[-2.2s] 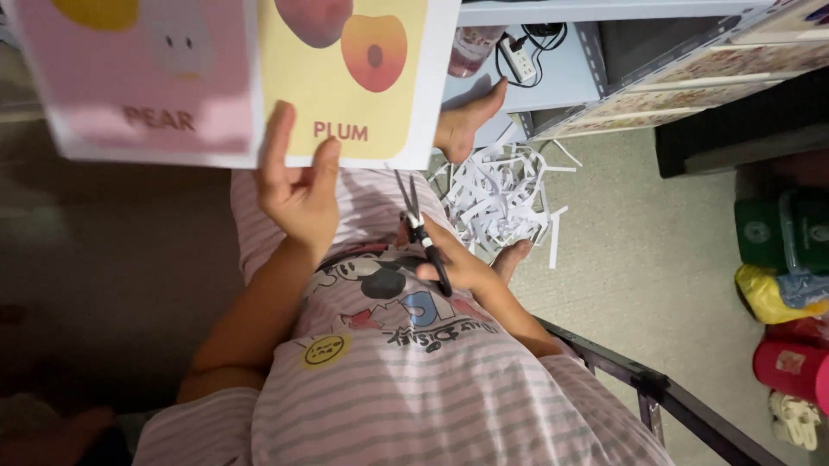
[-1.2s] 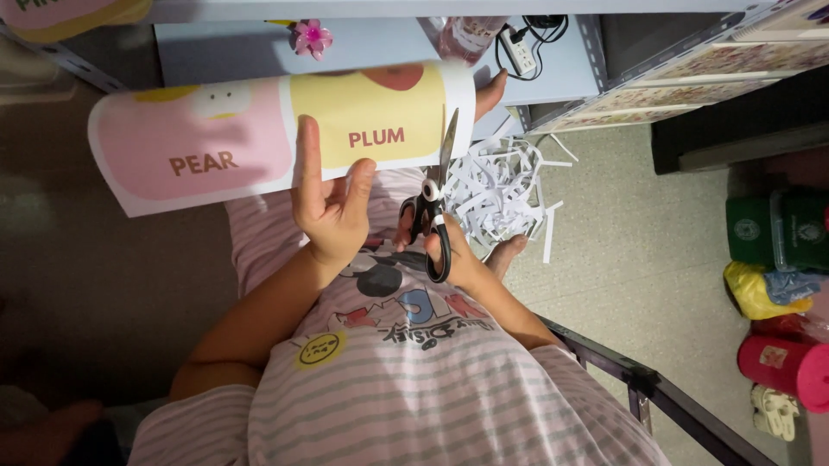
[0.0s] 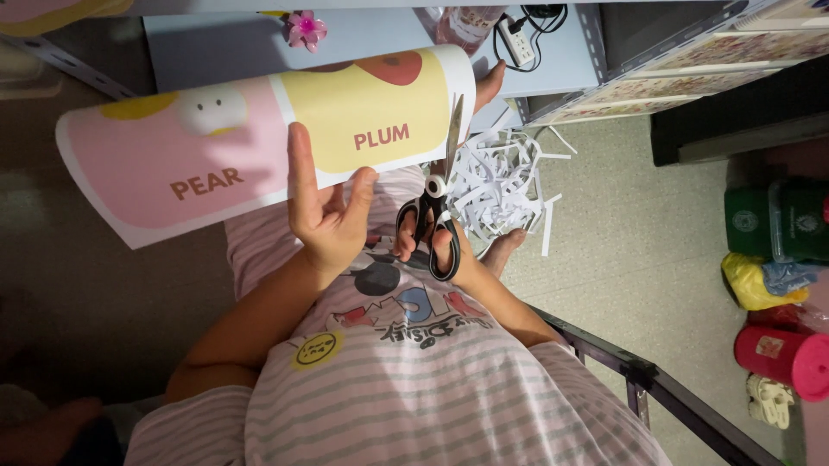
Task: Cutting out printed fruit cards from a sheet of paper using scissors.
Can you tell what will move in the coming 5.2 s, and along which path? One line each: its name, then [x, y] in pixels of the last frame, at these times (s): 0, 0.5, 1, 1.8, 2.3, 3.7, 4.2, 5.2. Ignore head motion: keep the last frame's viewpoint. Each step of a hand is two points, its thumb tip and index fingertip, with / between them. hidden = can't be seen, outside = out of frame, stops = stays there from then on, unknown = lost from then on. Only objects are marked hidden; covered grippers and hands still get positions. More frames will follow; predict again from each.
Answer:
printed sheet with pear and plum cards: [272, 119] [266, 118] [275, 19] [276, 62] [277, 63] [324, 79] [327, 82] [336, 91]
black-handled scissors: [437, 188] [461, 225] [413, 151] [429, 171] [430, 172] [461, 178] [461, 180] [470, 175]
left hand: [364, 175]/[294, 139] [370, 186]/[353, 169] [331, 113]/[301, 80] [344, 154]/[310, 127] [343, 156]/[311, 128] [367, 190]/[346, 170] [369, 194]/[349, 175] [370, 203]/[352, 185]
right hand: [448, 234]/[402, 231] [444, 258]/[416, 218] [414, 178]/[390, 196] [434, 211]/[403, 219] [431, 213]/[405, 220] [432, 204]/[421, 221] [434, 204]/[427, 219] [440, 205]/[430, 214]

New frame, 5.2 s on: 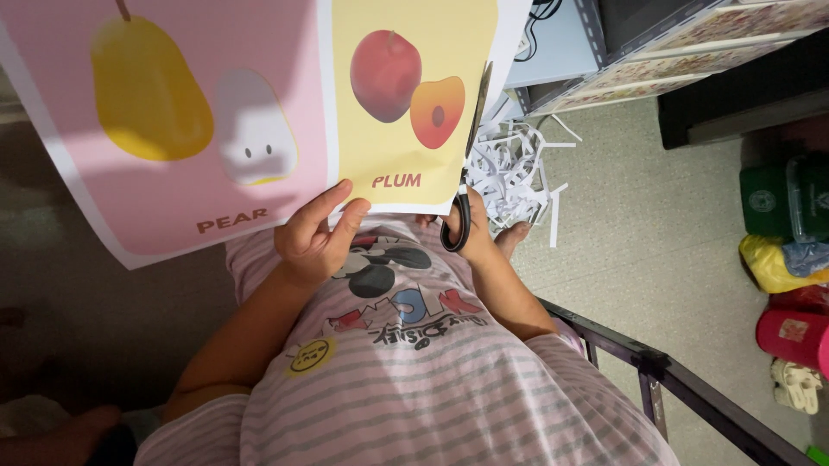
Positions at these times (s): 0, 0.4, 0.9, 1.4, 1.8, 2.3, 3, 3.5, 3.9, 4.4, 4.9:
printed sheet with pear and plum cards: [321, 97] [339, 108] [336, 117] [341, 144] [318, 157] [310, 176] [304, 104] [313, 96] [325, 98] [323, 83] [323, 84]
black-handled scissors: [464, 172] [475, 172] [478, 169] [499, 187] [494, 198] [477, 233] [472, 183] [476, 174] [480, 169] [476, 167] [478, 176]
left hand: [363, 207]/[343, 190] [369, 214]/[351, 196] [369, 226]/[352, 209] [372, 254]/[354, 239] [354, 272]/[321, 257] [312, 272]/[254, 268] [304, 214]/[248, 187] [311, 204]/[262, 176] [318, 201]/[273, 172] [315, 191]/[274, 162] [309, 189]/[270, 156]
right hand: [435, 205]/[426, 214] [448, 198]/[432, 187] [452, 203]/[428, 190] [455, 222]/[435, 212] [452, 235]/[440, 235] [439, 275]/[426, 257] [430, 227]/[418, 208] [439, 216]/[421, 190] [448, 213]/[427, 192] [453, 211]/[432, 200] [459, 215]/[437, 211]

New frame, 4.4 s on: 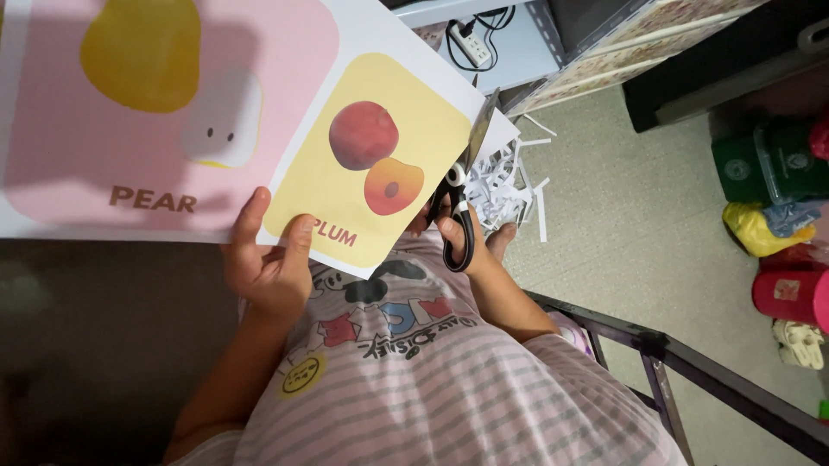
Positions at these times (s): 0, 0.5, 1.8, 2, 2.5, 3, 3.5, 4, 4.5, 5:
printed sheet with pear and plum cards: [301, 119] [301, 121] [258, 114] [251, 111] [246, 103] [232, 102] [230, 101] [236, 104] [261, 122] [267, 123]
black-handled scissors: [456, 177] [459, 185] [441, 193] [440, 195] [439, 198] [436, 205] stops
left hand: [306, 221]/[264, 199] [300, 220]/[259, 194] [251, 205]/[205, 177] [244, 203]/[197, 173] [228, 194]/[184, 157] [209, 184]/[162, 143] [204, 180]/[154, 138] [209, 184]/[165, 139] [225, 197]/[190, 159] [225, 195]/[187, 158]
right hand: [441, 221]/[419, 214] [446, 225]/[425, 224] [442, 236]/[431, 249] [442, 237]/[434, 248] [442, 240]/[438, 248] [441, 244]/[440, 253] stops

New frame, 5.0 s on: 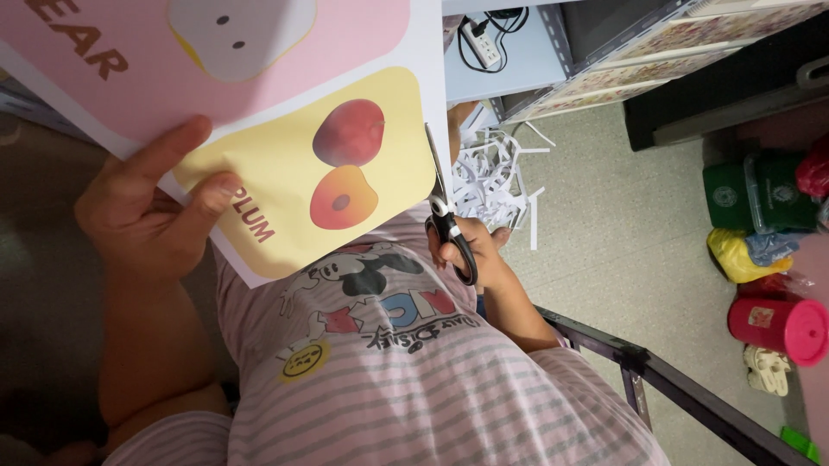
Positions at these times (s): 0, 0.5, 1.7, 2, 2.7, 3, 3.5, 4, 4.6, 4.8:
printed sheet with pear and plum cards: [278, 104] [300, 110] [292, 109] [292, 110] [311, 126] [333, 136] [332, 106] [362, 81] [294, 31] [295, 27]
black-handled scissors: [439, 207] [446, 207] [447, 209] [447, 212] [454, 212] [458, 206] [452, 196] [425, 184] [403, 176] [392, 173]
left hand: [227, 173]/[191, 131] [241, 178]/[211, 137] [239, 178]/[206, 134] [238, 179]/[206, 137] [251, 189]/[227, 150] [265, 194]/[248, 155] [237, 170]/[179, 82] [324, 190]/[290, 140] [292, 137]/[122, 130] [261, 120]/[96, 129]
right hand: [444, 249]/[439, 257] [449, 249]/[439, 252] [448, 254]/[441, 256] [447, 256]/[438, 256] [447, 253]/[436, 254] [455, 249]/[434, 247] [445, 241]/[431, 242] [399, 217]/[405, 219] [395, 219]/[388, 230] [393, 212]/[378, 231]

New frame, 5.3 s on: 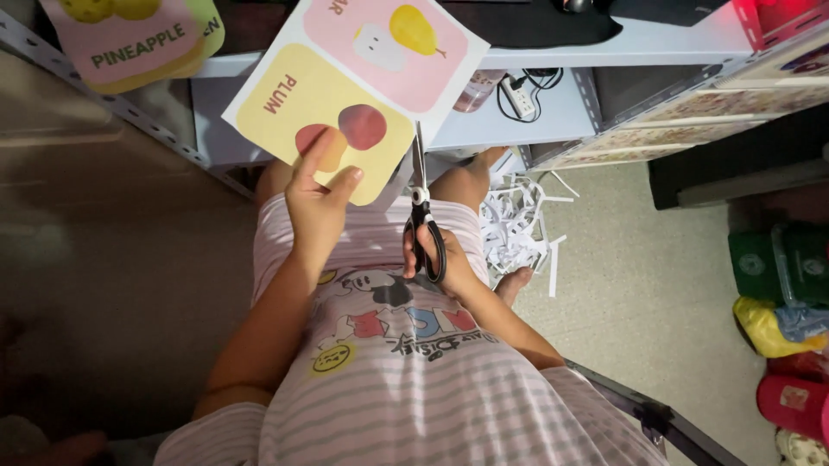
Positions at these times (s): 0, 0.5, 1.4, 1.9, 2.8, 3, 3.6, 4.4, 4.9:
printed sheet with pear and plum cards: [356, 78] [385, 69] [399, 95] [398, 95] [398, 90] [398, 88] [403, 84] [423, 96] [420, 90]
black-handled scissors: [421, 198] [453, 208] [466, 210] [466, 207] [462, 208] [461, 209] stops
left hand: [359, 172]/[323, 132] [395, 199]/[351, 165] [415, 235]/[374, 201] [415, 234]/[374, 199] [399, 226]/[364, 196] [398, 224]/[362, 193] [389, 216]/[352, 182] [388, 220]/[362, 189] [381, 214]/[355, 179]
right hand: [420, 224]/[406, 248] [445, 260]/[418, 247] [445, 245]/[424, 240] [449, 246]/[423, 233] [456, 252]/[425, 250] [456, 252]/[428, 252] [456, 258]/[433, 258] [467, 258]/[441, 259] [465, 262]/[445, 265]

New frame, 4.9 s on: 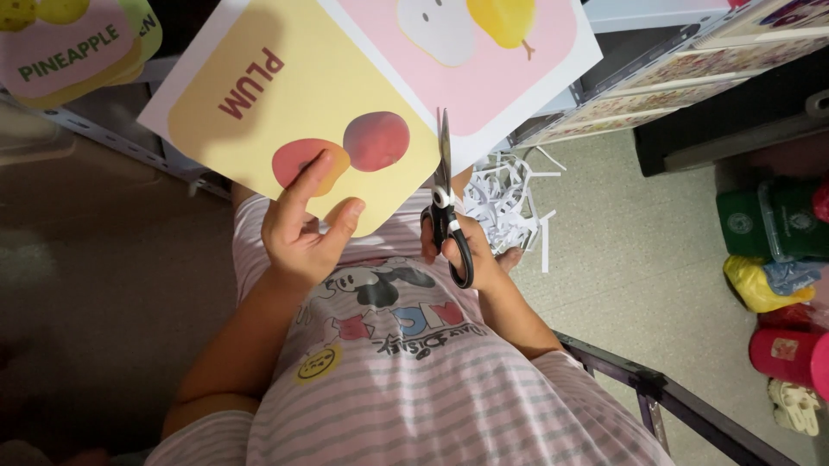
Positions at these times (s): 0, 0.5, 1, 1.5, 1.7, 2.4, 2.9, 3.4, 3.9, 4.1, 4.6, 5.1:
printed sheet with pear and plum cards: [382, 67] [383, 66] [390, 66] [392, 69] [392, 69] [396, 80] [403, 114] [407, 115] [413, 110] stops
black-handled scissors: [440, 198] [437, 204] [435, 209] stops
left hand: [355, 204]/[322, 169] [343, 187]/[310, 147] [334, 180]/[305, 141] [328, 177]/[303, 132] [325, 178]/[301, 133] [337, 186]/[318, 132] [351, 193]/[328, 134] [321, 168]/[280, 101] [335, 172]/[311, 128] [336, 175]/[321, 135] [340, 179]/[323, 138] [340, 182]/[323, 141]
right hand: [446, 246]/[428, 250] [446, 251]/[434, 257] [447, 254]/[441, 260] [445, 258]/[440, 263] [444, 257]/[439, 264] [442, 254]/[432, 260] [440, 247]/[429, 257] [434, 256]/[429, 253] [428, 257]/[422, 258] [431, 251]/[422, 261] stops

